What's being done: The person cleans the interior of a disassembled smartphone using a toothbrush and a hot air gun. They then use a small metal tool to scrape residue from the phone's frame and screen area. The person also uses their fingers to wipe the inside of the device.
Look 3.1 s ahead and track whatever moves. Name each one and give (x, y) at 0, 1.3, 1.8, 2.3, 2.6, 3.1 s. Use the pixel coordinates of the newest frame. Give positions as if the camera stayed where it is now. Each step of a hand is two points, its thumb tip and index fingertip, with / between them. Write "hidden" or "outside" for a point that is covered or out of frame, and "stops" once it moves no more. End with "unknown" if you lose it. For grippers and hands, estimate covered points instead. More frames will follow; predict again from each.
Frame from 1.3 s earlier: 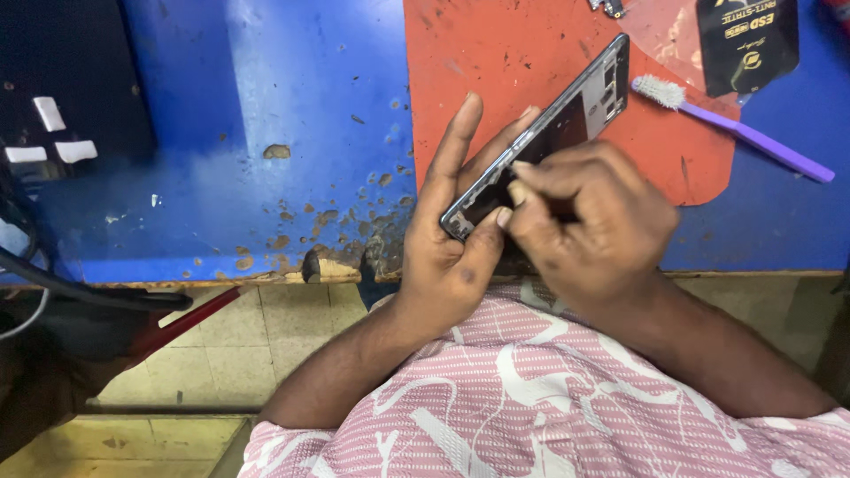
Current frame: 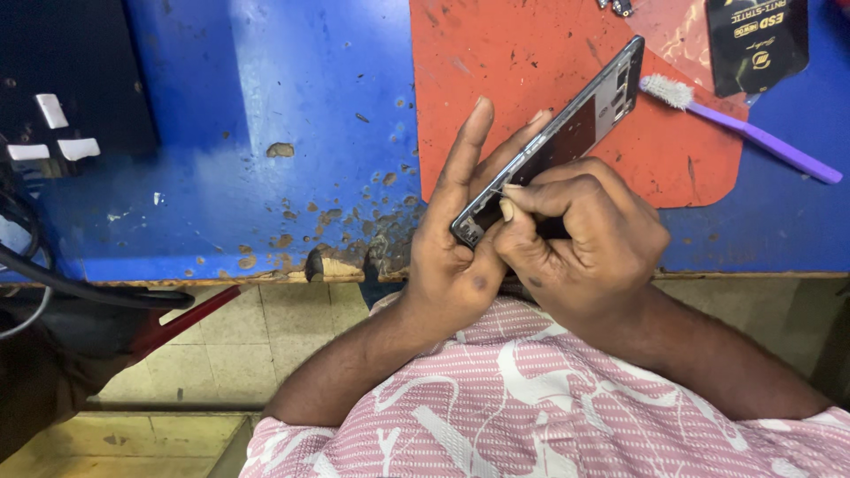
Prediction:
disassembled smartphone frame: (555, 139) (558, 143) (555, 140) (559, 142) (562, 147) (510, 134)
small metal scraping tool: (499, 193) hidden (512, 183) (497, 211) (574, 140) (603, 194)
left hand: (517, 211)/(472, 116) (519, 212)/(475, 111) (500, 222)/(467, 117) (518, 213)/(472, 117) (502, 229)/(479, 122) (480, 212)/(419, 100)
right hand: (500, 204)/(531, 194) (495, 218)/(522, 207) (520, 193)/(546, 193) (503, 222)/(531, 214) (573, 147)/(597, 150) (638, 185)/(648, 162)

